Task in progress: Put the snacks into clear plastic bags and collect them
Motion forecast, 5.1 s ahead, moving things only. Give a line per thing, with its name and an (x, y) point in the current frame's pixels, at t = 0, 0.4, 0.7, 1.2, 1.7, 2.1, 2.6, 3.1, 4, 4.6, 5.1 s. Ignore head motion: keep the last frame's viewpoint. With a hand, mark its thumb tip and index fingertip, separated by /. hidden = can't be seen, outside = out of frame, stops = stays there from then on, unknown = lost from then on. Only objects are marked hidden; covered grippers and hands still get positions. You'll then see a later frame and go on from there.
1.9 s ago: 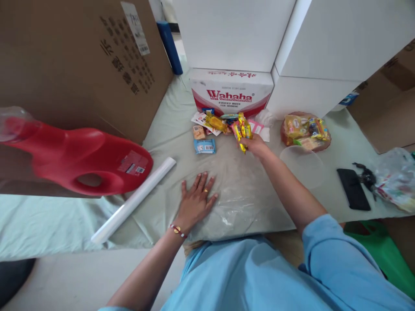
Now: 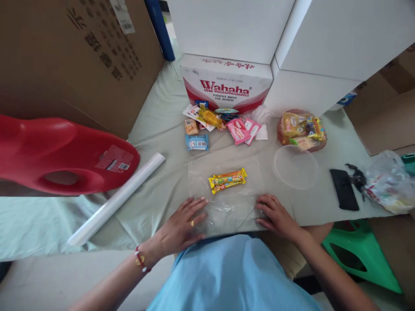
yellow snack bars: (228, 181) (228, 181) (228, 181) (218, 180) (232, 180) (220, 180) (224, 179) (228, 173) (223, 174) (224, 173) (226, 178)
clear plastic wrap sheet: (225, 194) (225, 180) (222, 178) (222, 172) (220, 173) (220, 178) (225, 178) (232, 173) (224, 173) (223, 173) (226, 176)
left hand: (201, 227)/(207, 216) (192, 186)/(191, 189) (193, 176)/(192, 175) (204, 196)/(215, 185) (219, 188)/(229, 179) (217, 189)/(227, 184) (201, 177)/(196, 178) (227, 185)/(231, 175) (227, 191)/(234, 176) (210, 178)/(209, 173) (220, 177)/(216, 184)
right hand: (259, 218)/(254, 210) (261, 179)/(258, 181) (257, 168)/(252, 169) (224, 185)/(218, 180) (222, 156)/(221, 151) (228, 185)/(223, 185) (227, 192)/(218, 189) (234, 186)/(227, 187) (234, 167)/(233, 170) (226, 187)/(220, 174) (232, 180)/(228, 171)

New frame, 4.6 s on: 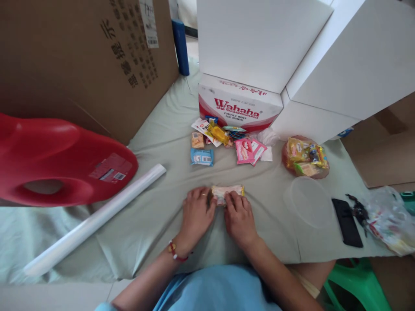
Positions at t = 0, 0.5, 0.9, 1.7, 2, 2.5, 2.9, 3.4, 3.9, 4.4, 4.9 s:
yellow snack bars: (228, 194) (231, 202) (319, 158) (302, 157) (307, 158) stops
clear plastic wrap sheet: (228, 194) (231, 200) (320, 158) (302, 157) (307, 158) stops
clear plastic wrap sheet: (267, 154) (267, 154) (267, 154) (267, 154) (266, 151) (260, 165) (243, 192) (243, 196) (244, 196) (245, 193) (238, 197)
left hand: (212, 197)/(211, 192) (226, 200)/(220, 207) (192, 202)/(189, 204) (206, 198)/(210, 196) (241, 200)/(240, 197) (237, 191)/(235, 192) (241, 194)/(236, 197) (242, 198)/(237, 200) (235, 192)/(233, 187) (232, 193)/(226, 195) (229, 182)/(225, 190)
right hand: (227, 209)/(222, 194) (236, 203)/(233, 193) (317, 149)/(315, 149) (304, 144)/(306, 145) (259, 156)/(260, 157) (261, 174)/(260, 176) (244, 209)/(245, 212) (242, 206)/(244, 203) (252, 197)/(255, 197) (259, 193)/(259, 198) (260, 198)/(262, 194)

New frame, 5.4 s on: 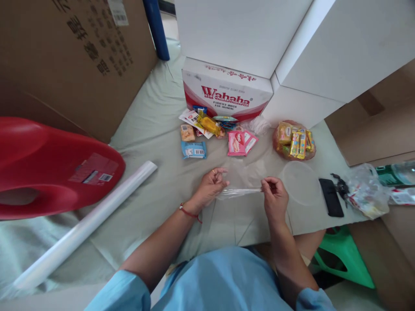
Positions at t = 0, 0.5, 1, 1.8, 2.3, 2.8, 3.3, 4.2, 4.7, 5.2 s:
clear plastic wrap sheet: (241, 182) (236, 184) (231, 190) (227, 201) (235, 205) (228, 208) stops
pink snack packets: (241, 143) (241, 143) (241, 143) (241, 143) (241, 143) (241, 143) (240, 143) (248, 145) (253, 147) (223, 194)
left hand: (232, 180)/(226, 173) (216, 164)/(219, 169) (209, 173)/(213, 170) (207, 176)/(204, 179) (213, 193)/(214, 182) (211, 203)/(213, 185) stops
right hand: (264, 181)/(265, 181) (261, 205)/(262, 208) (253, 168)/(253, 171) (258, 186)/(259, 191) (264, 191)/(263, 186) (245, 183)/(242, 174) (235, 143)/(239, 144) unknown

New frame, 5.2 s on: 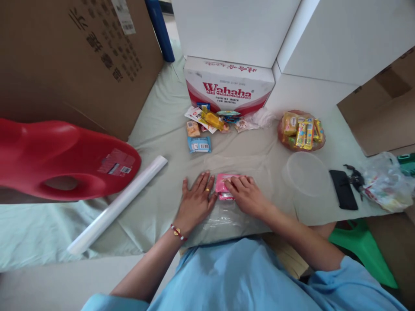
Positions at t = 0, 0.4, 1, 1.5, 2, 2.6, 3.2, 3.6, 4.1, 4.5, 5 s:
clear plastic wrap sheet: (232, 200) (232, 200) (232, 200) (232, 197) (232, 184) (232, 177) (228, 182) (237, 185) (242, 184) (243, 183) (239, 183)
pink snack packets: (227, 185) (229, 189) (232, 185) (233, 186) (233, 186) (239, 184) (231, 184) (233, 185) stops
left hand: (216, 193)/(216, 177) (215, 193)/(216, 177) (215, 193)/(216, 177) (207, 228)/(213, 207) (203, 189)/(200, 193) (233, 191)/(243, 184) (235, 191)/(242, 189) (198, 188)/(205, 188) (226, 189)/(226, 192) (242, 201)/(246, 187) (240, 203)/(246, 188)
right hand: (232, 196)/(224, 184) (231, 197)/(226, 176) (235, 195)/(231, 176) (254, 226)/(249, 210) (262, 188)/(259, 190) (238, 163)/(234, 150) (240, 185)/(233, 184) (243, 197)/(229, 193) (238, 201)/(228, 195) (263, 183)/(262, 175) (257, 177)/(259, 181)

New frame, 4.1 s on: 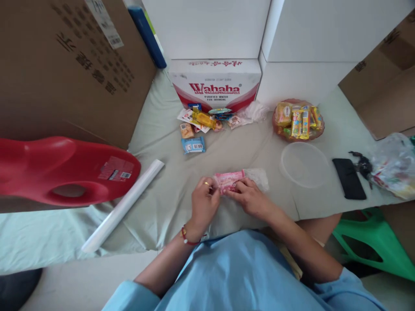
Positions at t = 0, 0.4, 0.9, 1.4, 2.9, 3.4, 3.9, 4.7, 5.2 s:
yellow snack bars: (301, 123) (301, 123) (301, 123) (301, 123) (301, 123) (301, 123) (301, 123) (300, 120) (349, 119)
clear plastic wrap sheet: (301, 123) (301, 123) (301, 123) (301, 123) (301, 123) (301, 123) (301, 123) (300, 120) (349, 119)
clear plastic wrap sheet: (237, 181) (239, 179) (234, 180) (227, 177) (263, 176) hidden hidden (302, 105) (344, 104)
pink snack packets: (229, 181) (233, 179) (232, 180) (228, 177) (264, 176) hidden hidden (301, 105) (344, 104)
orange bowl of snacks: (298, 121) (298, 121) (298, 121) (298, 121) (298, 121) (298, 121) (298, 121) (296, 120) (337, 118)
left hand: (219, 186)/(220, 190) (238, 197)/(242, 184) (237, 199)/(241, 184) (225, 206)/(233, 202) (233, 187)/(231, 183) (226, 194)/(229, 194) stops
right hand: (234, 198)/(224, 193) (258, 178)/(257, 170) (250, 173)/(254, 176) (223, 178)/(223, 177) (271, 172)/(275, 158) unknown

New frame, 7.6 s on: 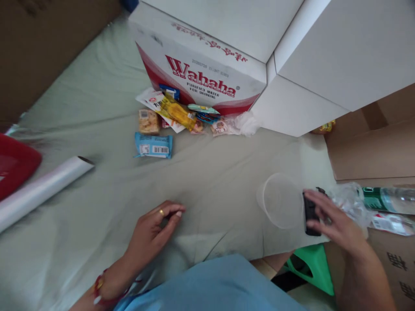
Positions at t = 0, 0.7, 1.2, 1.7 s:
clear round plastic container: (281, 200) (277, 146) stops
crumpled plastic wrap: (246, 124) (246, 124) (244, 124) (234, 171)
left hand: (181, 213)/(185, 210) (175, 203)/(191, 201) unknown
right hand: (305, 218)/(301, 196) (269, 161)/(273, 146) (246, 134)/(249, 132) (246, 169)/(247, 171)

